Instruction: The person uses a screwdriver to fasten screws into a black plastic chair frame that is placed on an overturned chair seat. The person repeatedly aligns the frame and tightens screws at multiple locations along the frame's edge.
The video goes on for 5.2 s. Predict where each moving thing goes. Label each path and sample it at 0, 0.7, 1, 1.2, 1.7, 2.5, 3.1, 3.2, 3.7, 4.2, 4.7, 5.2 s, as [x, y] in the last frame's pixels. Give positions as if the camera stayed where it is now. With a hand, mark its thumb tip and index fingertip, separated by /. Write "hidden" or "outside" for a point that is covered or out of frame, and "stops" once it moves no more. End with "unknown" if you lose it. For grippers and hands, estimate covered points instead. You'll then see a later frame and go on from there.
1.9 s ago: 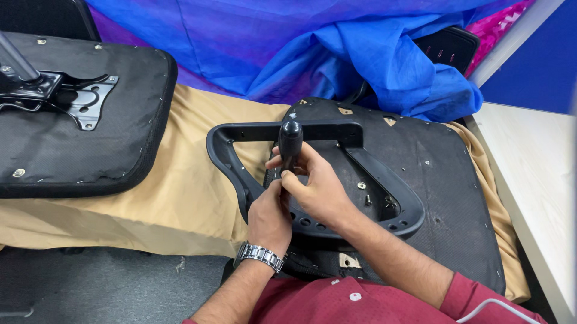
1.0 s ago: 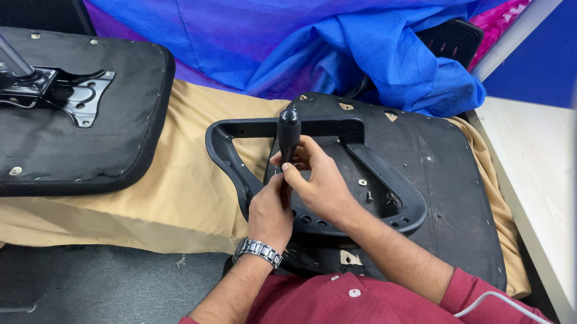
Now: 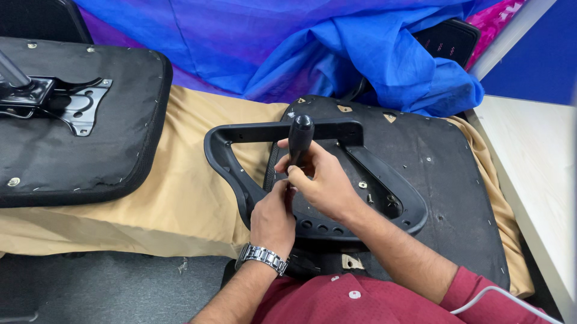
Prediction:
black-handled screwdriver: [298, 147] [298, 148] [300, 146] [296, 149] [294, 146] [303, 144] [314, 147] [311, 144] [314, 142] [297, 145] [299, 143] [292, 145]
left hand: [289, 190]/[290, 186] [291, 188]/[288, 187] [287, 191]/[289, 184] [287, 192]/[289, 185] [287, 187]/[290, 184] [291, 184]/[292, 180] [295, 184]/[298, 178] [295, 183]/[296, 178] [291, 184]/[297, 174] [283, 185]/[288, 179] [286, 186]/[290, 178] [288, 187]/[288, 184]
right hand: [290, 170]/[280, 146] [281, 173]/[284, 148] [288, 169]/[285, 139] [278, 172]/[279, 147] [277, 172]/[278, 145] [288, 165]/[291, 136] [295, 166]/[300, 149] [297, 164]/[300, 139] [299, 163]/[303, 131] [287, 169]/[284, 136] [289, 166]/[287, 138] [286, 168]/[278, 132]

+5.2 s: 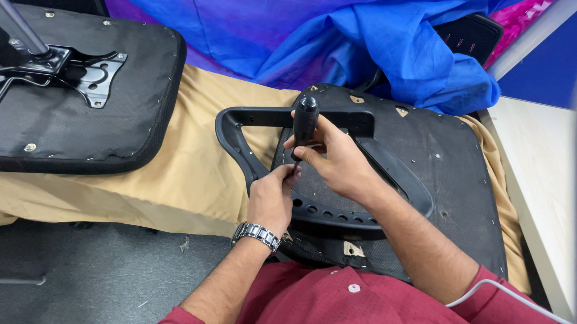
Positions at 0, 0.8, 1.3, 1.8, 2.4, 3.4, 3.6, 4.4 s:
right hand: [296, 152]/[291, 115] [295, 149]/[288, 125] [296, 152]/[289, 130] [295, 150]/[296, 117] [296, 153]/[300, 125] [295, 150]/[301, 120] [293, 148]/[296, 118] [301, 151]/[297, 120]

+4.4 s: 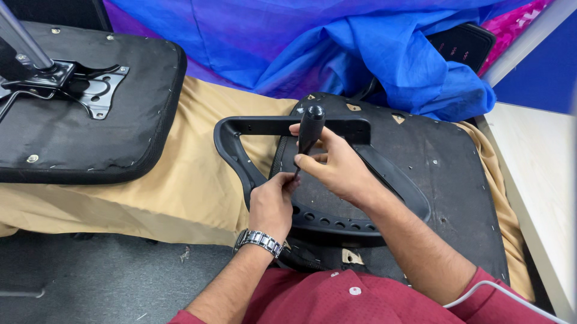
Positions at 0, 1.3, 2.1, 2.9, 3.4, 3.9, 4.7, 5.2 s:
black-handled screwdriver: [308, 137] [316, 146] [310, 130] [339, 142] [342, 143] [337, 150] [340, 149] [343, 148]
black plastic chair armrest frame: [371, 157] [370, 157] [373, 157] [381, 163] [382, 164] [373, 160] stops
left hand: [294, 179]/[295, 176] [304, 181]/[292, 176] [282, 191]/[293, 176] [284, 195]/[288, 194] [292, 196]/[290, 190] [300, 195]/[289, 191] [292, 192]/[287, 188] [290, 193]/[284, 186]
right hand: [297, 159]/[293, 130] [290, 167]/[292, 136] [302, 148]/[302, 121] [331, 147]/[333, 133] [334, 147]/[337, 133] [316, 173]/[322, 147] [317, 171]/[325, 147] [319, 171]/[328, 147]

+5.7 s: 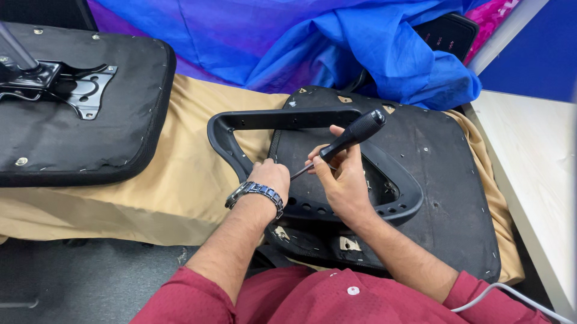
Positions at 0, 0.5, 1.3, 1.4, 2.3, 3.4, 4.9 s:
black-handled screwdriver: [343, 143] [333, 147] [315, 153] [314, 151] [302, 142] [308, 143] [309, 139]
left hand: [279, 185]/[279, 177] [279, 189]/[282, 188] [276, 187]/[280, 190] [278, 190]/[282, 192] [299, 195]/[278, 183] [299, 195]/[279, 186] [299, 195]/[280, 193]
right hand: [316, 160]/[332, 129] [306, 168]/[318, 135] [297, 177]/[297, 145] [297, 175]/[296, 143] [288, 163]/[289, 138] [293, 159]/[297, 126] [299, 158]/[303, 121]

